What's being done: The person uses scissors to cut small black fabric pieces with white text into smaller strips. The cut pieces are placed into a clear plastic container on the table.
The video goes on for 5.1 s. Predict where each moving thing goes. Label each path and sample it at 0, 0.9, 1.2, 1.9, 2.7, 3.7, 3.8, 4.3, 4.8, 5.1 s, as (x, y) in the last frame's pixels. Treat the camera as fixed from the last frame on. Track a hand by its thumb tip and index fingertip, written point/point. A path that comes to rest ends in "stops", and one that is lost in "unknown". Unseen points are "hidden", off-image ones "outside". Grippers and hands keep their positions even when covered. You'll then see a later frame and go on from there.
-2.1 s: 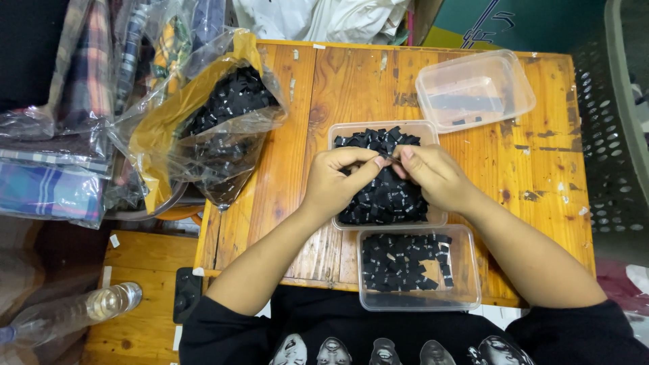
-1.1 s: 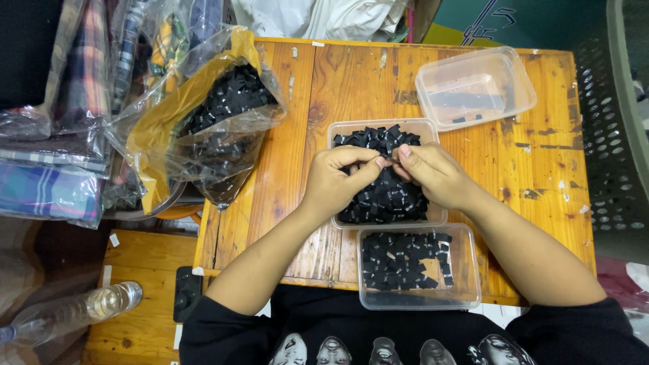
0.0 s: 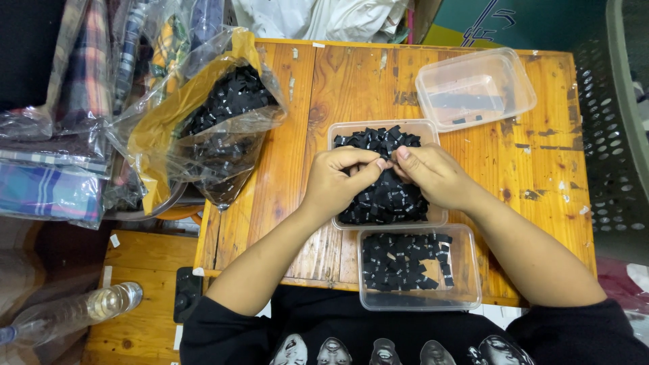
small black thread snips: (399, 163) (399, 164) (399, 164) (421, 149) (440, 186) (407, 197) (408, 196) (434, 183) (430, 155) (427, 155)
small black fabric label with white text: (387, 160) (387, 161) (387, 161) (387, 164) (409, 223) hidden hidden hidden hidden hidden
left hand: (382, 164)/(384, 160) (383, 166)/(385, 164) (383, 167)/(385, 165) (385, 160)/(390, 159) (371, 156)/(374, 160) (368, 185)/(364, 179) (368, 186)/(364, 180) (369, 183)/(364, 181) (378, 185)/(376, 184) (383, 188)/(379, 184)
right hand: (400, 143)/(410, 187) (401, 142)/(413, 186) (401, 144)/(413, 186) (389, 165)/(389, 147) (412, 225)/(408, 219) (395, 216)/(379, 204) (395, 212)/(385, 206) (412, 210)/(408, 208) (396, 183)/(396, 166) (396, 170)/(396, 165)

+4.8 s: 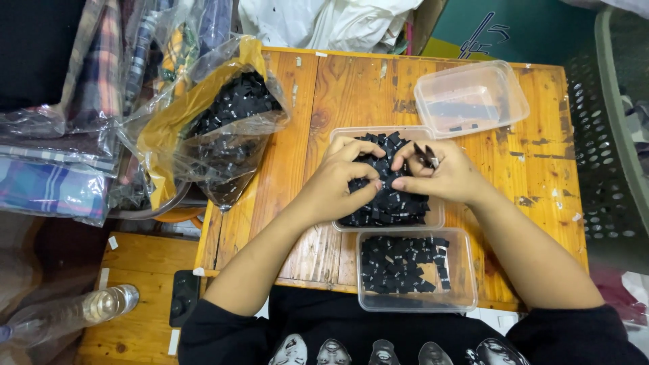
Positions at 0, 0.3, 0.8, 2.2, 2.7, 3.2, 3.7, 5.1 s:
small black thread snips: (428, 159) (425, 159) (426, 153) (425, 154) (408, 169) (397, 176) stops
small black fabric label with white text: hidden hidden (396, 157) (389, 169) (376, 159) stops
left hand: (378, 187)/(376, 186) (382, 190)/(378, 186) (377, 177)/(377, 176) (384, 175)/(383, 174) (374, 161)/(379, 163) (376, 164)/(380, 164) stops
right hand: (395, 186)/(395, 169) (395, 173)/(395, 168) (397, 160)/(395, 159) (392, 161)/(391, 155) (411, 151)/(396, 181) (398, 161)/(400, 194) stops

